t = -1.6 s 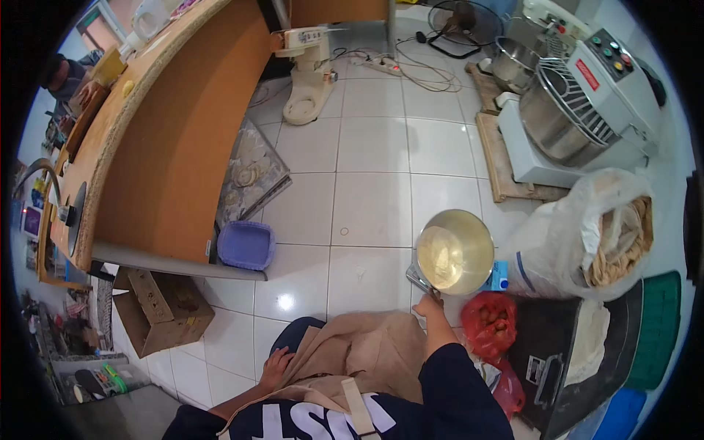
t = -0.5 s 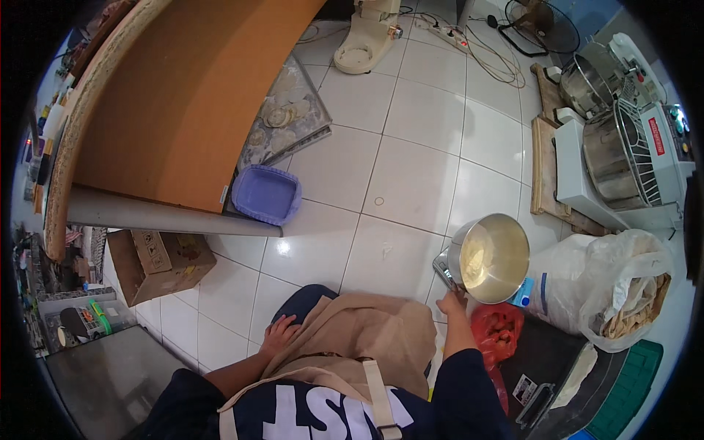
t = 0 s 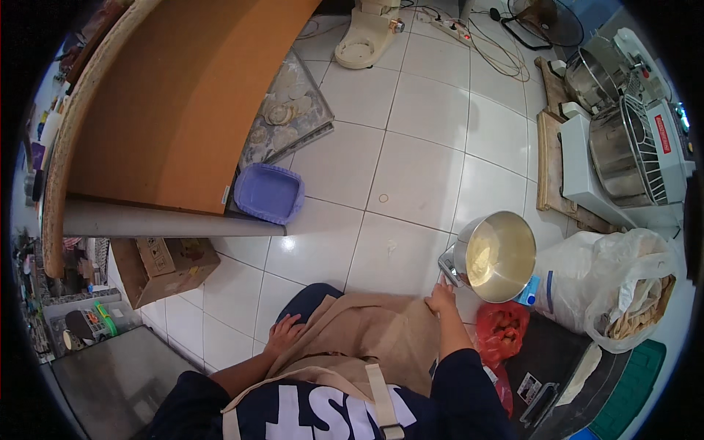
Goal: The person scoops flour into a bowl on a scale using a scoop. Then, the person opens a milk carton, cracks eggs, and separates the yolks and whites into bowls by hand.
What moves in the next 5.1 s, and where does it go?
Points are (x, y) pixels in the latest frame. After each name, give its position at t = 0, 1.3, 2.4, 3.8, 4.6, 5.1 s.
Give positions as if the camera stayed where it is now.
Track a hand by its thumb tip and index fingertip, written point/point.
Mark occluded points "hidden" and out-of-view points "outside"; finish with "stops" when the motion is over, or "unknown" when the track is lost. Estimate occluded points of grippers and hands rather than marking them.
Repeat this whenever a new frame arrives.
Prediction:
metal flour scoop: hidden hidden hidden (523, 403) (564, 408) (599, 408)
left hand: (302, 341)/(305, 326) (302, 340)/(304, 324) (300, 338)/(301, 322) (331, 297)/(332, 274) (344, 316)/(341, 287) (281, 325)/(268, 306)
right hand: (425, 300)/(435, 290) (439, 298)/(455, 287) (424, 318)/(429, 316) (532, 392)/(535, 390) (524, 410)/(522, 409) (572, 432)/(582, 427)

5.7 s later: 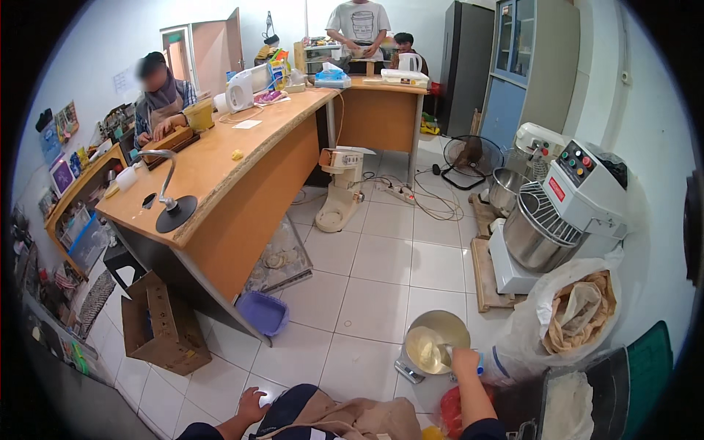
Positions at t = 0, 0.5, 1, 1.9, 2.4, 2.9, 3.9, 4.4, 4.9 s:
metal flour scoop: (441, 355) (439, 357) (428, 349) (422, 351) (430, 335) (413, 363) (425, 370) (437, 350) (433, 338)
left hand: (272, 406)/(266, 394) (389, 366)/(384, 356) (401, 354)/(399, 346) stops
right hand: (456, 358)/(457, 357) (451, 360)/(452, 362) (440, 359)/(440, 361) (436, 361)/(434, 361) (445, 346)/(443, 344) (425, 369)/(424, 374) (440, 371)/(440, 371) (444, 362)/(443, 362) (437, 352)/(440, 351)

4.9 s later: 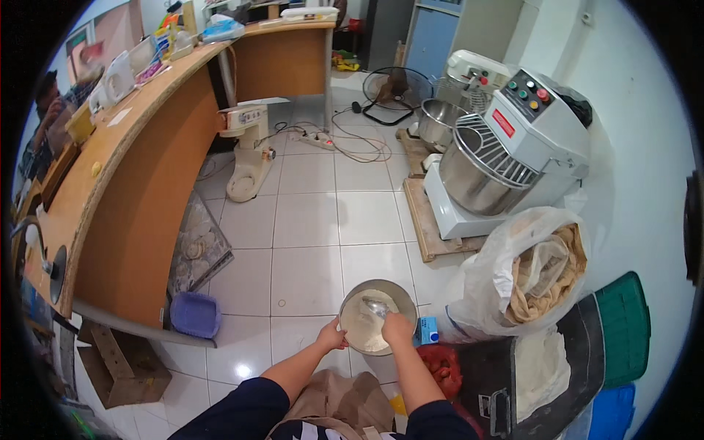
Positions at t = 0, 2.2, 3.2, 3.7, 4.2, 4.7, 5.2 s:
metal flour scoop: (377, 308) (373, 329) (370, 328) (368, 327) (352, 323) (385, 294) (350, 279)
pink and clear plastic bag of powder: hidden (63, 165) (436, 355) (438, 398) (431, 394) (444, 384) (412, 352)
left hand: (346, 331)/(342, 315) (59, 141)/(53, 143) (432, 340)/(444, 318) (371, 338)/(366, 336) (340, 324)/(342, 317) (346, 307)/(349, 298) (368, 329)/(359, 332)
right hand: (385, 324)/(388, 321) (393, 340)/(405, 325) (453, 348)/(432, 335) (458, 398)/(447, 389) (457, 391)/(443, 383) (460, 393)/(444, 381) (435, 370)/(426, 356)

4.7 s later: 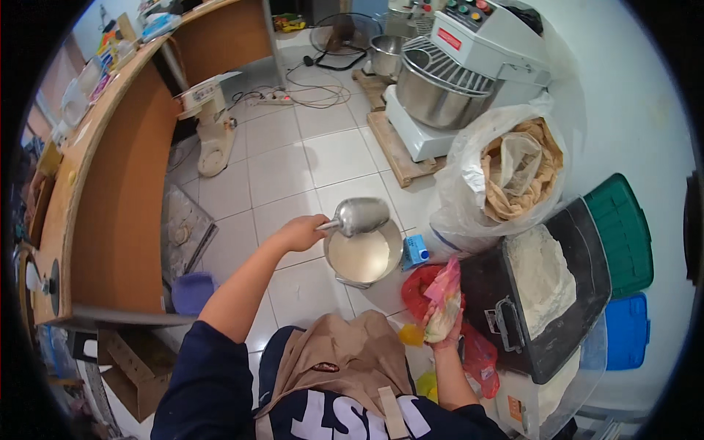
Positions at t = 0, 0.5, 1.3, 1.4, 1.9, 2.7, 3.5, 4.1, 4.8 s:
metal flour scoop: (359, 217) (318, 204) (336, 193) (331, 200) (305, 213) stops
pink and clear plastic bag of powder: (443, 301) (401, 272) (413, 248) (412, 246) (401, 246) (403, 243) (390, 238) stops
left hand: (324, 238)/(326, 228) (345, 250)/(338, 256) (338, 240)/(334, 233) (330, 247)/(327, 239) (313, 257)/(311, 250) stops
right hand: (462, 309)/(443, 299) (429, 286)/(417, 275) (432, 258)/(445, 246) (428, 256)/(446, 244) (414, 251)/(432, 239) (412, 250)/(427, 238) (401, 247)/(412, 234) stops

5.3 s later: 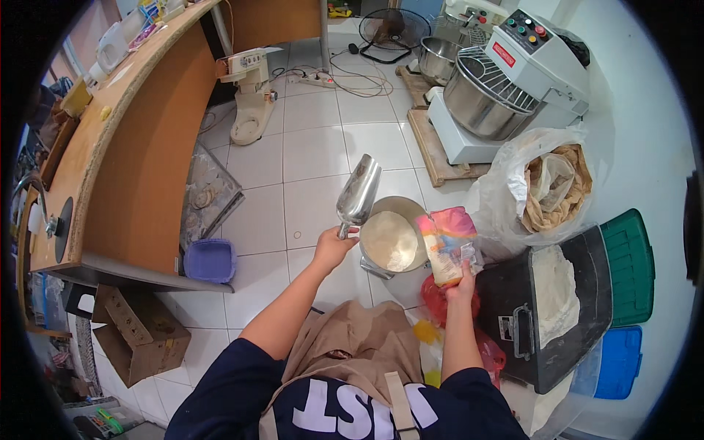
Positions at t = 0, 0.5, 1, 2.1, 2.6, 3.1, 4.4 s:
metal flour scoop: (359, 192) (359, 194) (361, 195) (367, 189) (381, 189) (407, 170) (458, 190)
pink and clear plastic bag of powder: (450, 244) (421, 231) (440, 238) (421, 233) (440, 242) (426, 233) (428, 214)
left hand: (357, 239)/(356, 231) (357, 241)/(356, 233) (360, 243)/(357, 235) (366, 234)/(360, 229) (379, 235)/(372, 227) (409, 222)/(401, 219) (410, 207)/(407, 203)
right hand: (461, 260)/(464, 254) (429, 234)/(443, 221) (458, 246)/(469, 241) (432, 233)/(444, 226) (463, 252)/(463, 248) (446, 248)/(428, 239) (434, 216)/(445, 196)

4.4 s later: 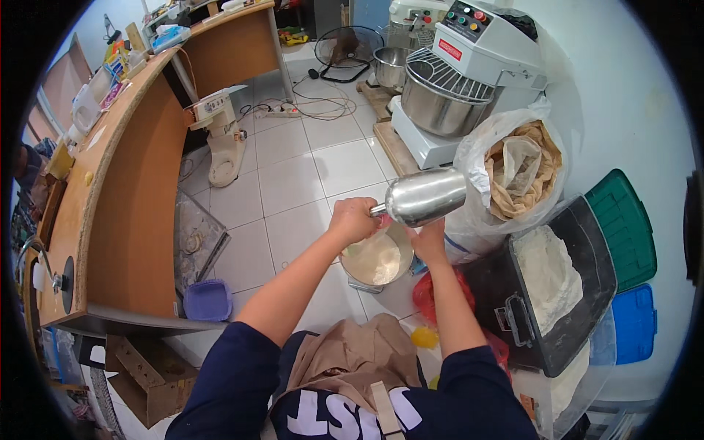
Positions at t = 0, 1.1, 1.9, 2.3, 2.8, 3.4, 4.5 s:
metal flour scoop: (422, 197) (317, 249) (394, 255) (395, 255) (391, 241) (364, 279) (366, 256)
pink and clear plastic bag of powder: (396, 225) (461, 362) (435, 357) (435, 357) (435, 357) hidden hidden
left hand: (379, 222)/(376, 218) (330, 280)/(330, 285) (348, 277)/(338, 269) (350, 264)/(344, 252) (347, 269)/(342, 256) stops
right hand: (407, 226)/(414, 204) (461, 357)/(466, 359) (412, 263)/(417, 262) (400, 264)/(404, 266) (401, 247)/(402, 249) (379, 283)/(381, 284) (379, 265)/(382, 267)

